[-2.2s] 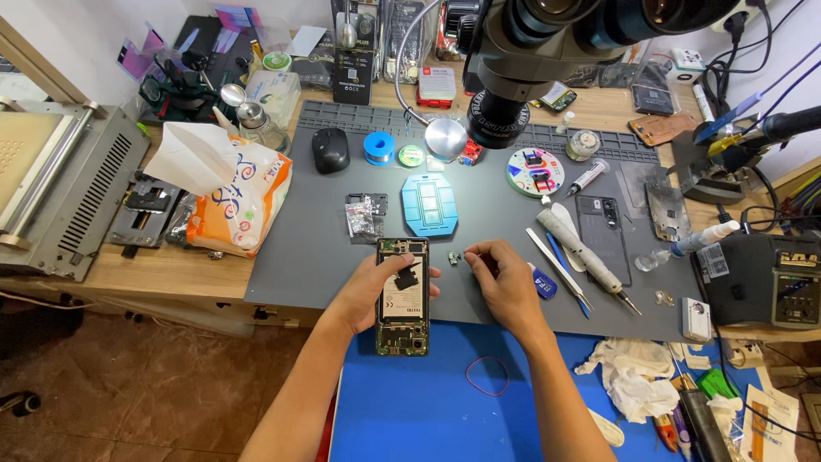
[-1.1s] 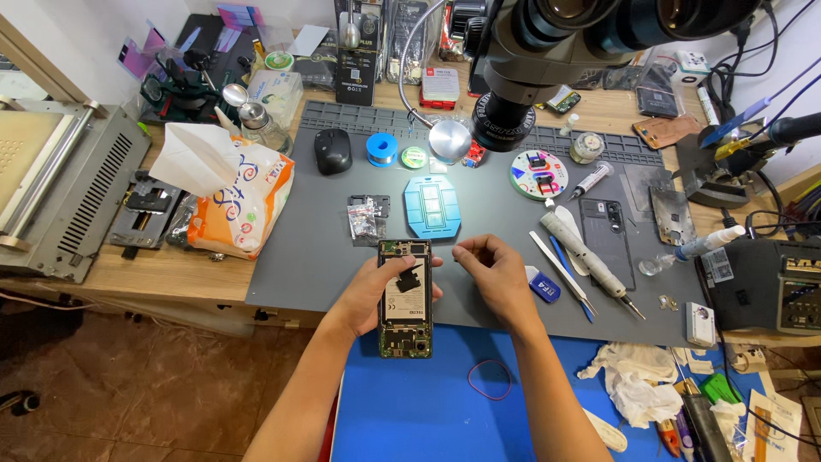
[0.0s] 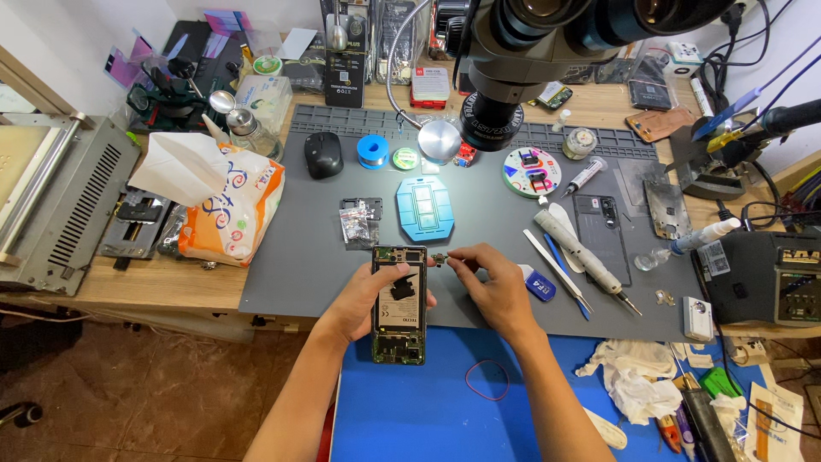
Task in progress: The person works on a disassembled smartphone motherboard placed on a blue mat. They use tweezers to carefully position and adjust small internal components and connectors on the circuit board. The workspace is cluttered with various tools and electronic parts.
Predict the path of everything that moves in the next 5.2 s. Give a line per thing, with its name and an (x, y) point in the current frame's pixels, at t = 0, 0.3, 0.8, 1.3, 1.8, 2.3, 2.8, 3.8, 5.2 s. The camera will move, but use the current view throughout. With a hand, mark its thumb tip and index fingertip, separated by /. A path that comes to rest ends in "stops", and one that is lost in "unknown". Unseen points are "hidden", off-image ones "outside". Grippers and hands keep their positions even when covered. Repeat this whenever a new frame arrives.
small green circuit board: (439, 259) (439, 260) (429, 256) (417, 261) stops
left hand: (416, 265)/(420, 274) (415, 267)/(424, 272) (430, 279)/(437, 275) (435, 279)/(442, 270) (435, 281)/(440, 270) (431, 281)/(438, 263) stops
right hand: (450, 262)/(449, 254) (450, 263)/(448, 258) (437, 259)/(439, 254) (432, 261)/(430, 258) (433, 258)/(431, 257) (431, 258)/(429, 257) (431, 259)/(426, 256) stops

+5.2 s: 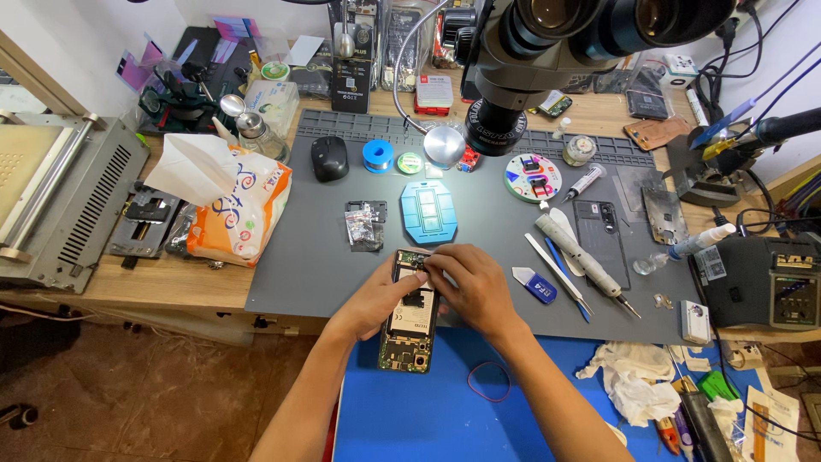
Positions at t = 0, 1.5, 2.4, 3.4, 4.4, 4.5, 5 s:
left hand: (430, 285)/(435, 264) (433, 280)/(433, 260) (421, 269)/(434, 254) stops

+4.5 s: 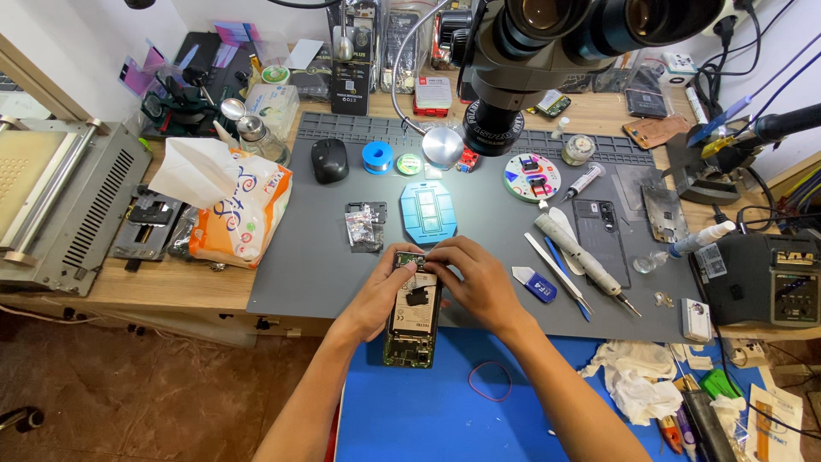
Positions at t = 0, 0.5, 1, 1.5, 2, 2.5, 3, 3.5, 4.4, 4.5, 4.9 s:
left hand: (414, 270)/(430, 254) (414, 272)/(430, 256) (416, 271)/(433, 257) (420, 271)/(436, 256) (420, 272)/(436, 259) (419, 274)/(433, 260) (419, 273)/(434, 262) (423, 274)/(439, 261) (418, 286)/(438, 266) stops
right hand: (432, 262)/(429, 256) (430, 266)/(428, 257) (428, 267)/(429, 252) (429, 267)/(426, 251) (428, 269)/(424, 254) (428, 268)/(425, 254) (431, 274)/(429, 256) (425, 284)/(429, 257) (429, 276)/(430, 263) stops

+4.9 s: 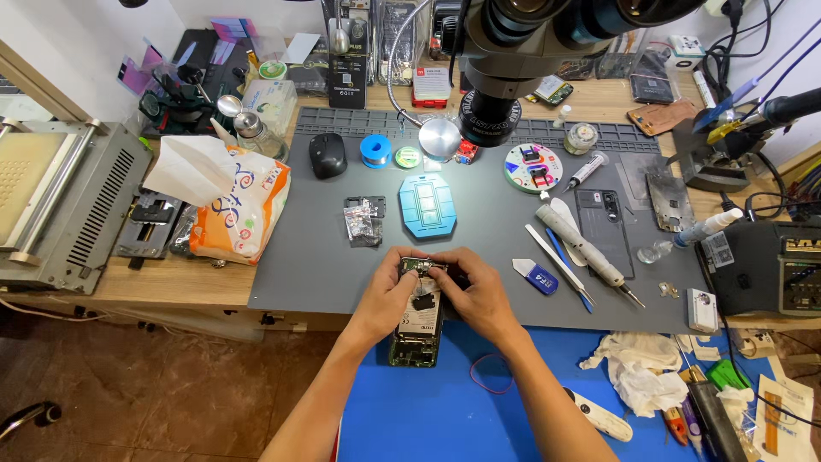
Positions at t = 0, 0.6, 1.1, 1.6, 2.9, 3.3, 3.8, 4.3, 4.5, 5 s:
small green circuit board: (421, 266) (420, 266) (419, 265) (421, 265) (436, 260) (436, 258) (444, 252) stops
right hand: (429, 267)/(430, 255) (432, 269)/(429, 261) (432, 270)/(428, 263) (434, 268)/(432, 264) (442, 256)/(438, 259) (445, 254)/(442, 258) (451, 249)/(448, 258) stops

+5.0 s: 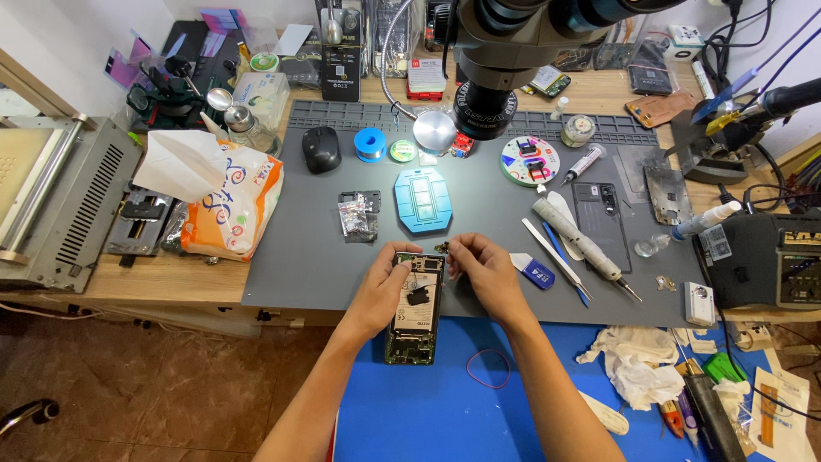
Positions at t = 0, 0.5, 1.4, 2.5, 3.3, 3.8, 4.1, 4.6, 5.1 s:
opened smartphone with exposed battery: (414, 308) (390, 324) (387, 326) (418, 304) (419, 302) (418, 302) (416, 297) (418, 290) (418, 291)
small green circuit board: (443, 246) (464, 241) (456, 243) (445, 249) (445, 249) (445, 249) (445, 249) (445, 249) hidden
left hand: (413, 270)/(432, 253) (388, 272)/(404, 258) (385, 272)/(399, 258) (419, 275)/(427, 246) (422, 269)/(430, 247) (421, 267)/(429, 245) (407, 259)/(415, 241) (407, 254)/(415, 233) (414, 257)/(419, 231)
right hand: (452, 244)/(445, 250) (476, 239)/(468, 244) (469, 241)/(462, 247) (452, 262)/(445, 260) (472, 245)/(469, 239) (453, 224)/(438, 253) (473, 238)/(470, 235) (481, 225)/(463, 232) (433, 208)/(418, 223)

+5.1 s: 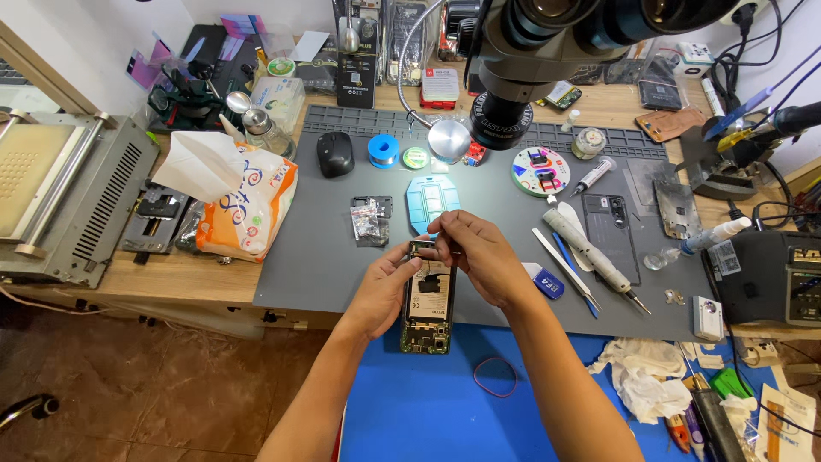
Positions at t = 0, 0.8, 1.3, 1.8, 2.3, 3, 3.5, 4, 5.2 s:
opened smartphone with exposed battery: (428, 296) (426, 307) (427, 309) (425, 312) (426, 312) (425, 315) (429, 302) stops
left hand: (425, 263)/(430, 237) (434, 272)/(438, 242) (437, 274)/(439, 244) (436, 276)/(438, 245) (435, 273)/(434, 243) (434, 278)/(442, 254) (431, 275)/(432, 241) stops
right hand: (446, 214)/(430, 229) (422, 257)/(429, 255) (427, 259)/(430, 256) (428, 256)/(436, 257) (423, 258)/(432, 256) (429, 256)/(435, 259) (443, 219)/(436, 233) (457, 224)/(444, 236) (439, 230)/(429, 245)

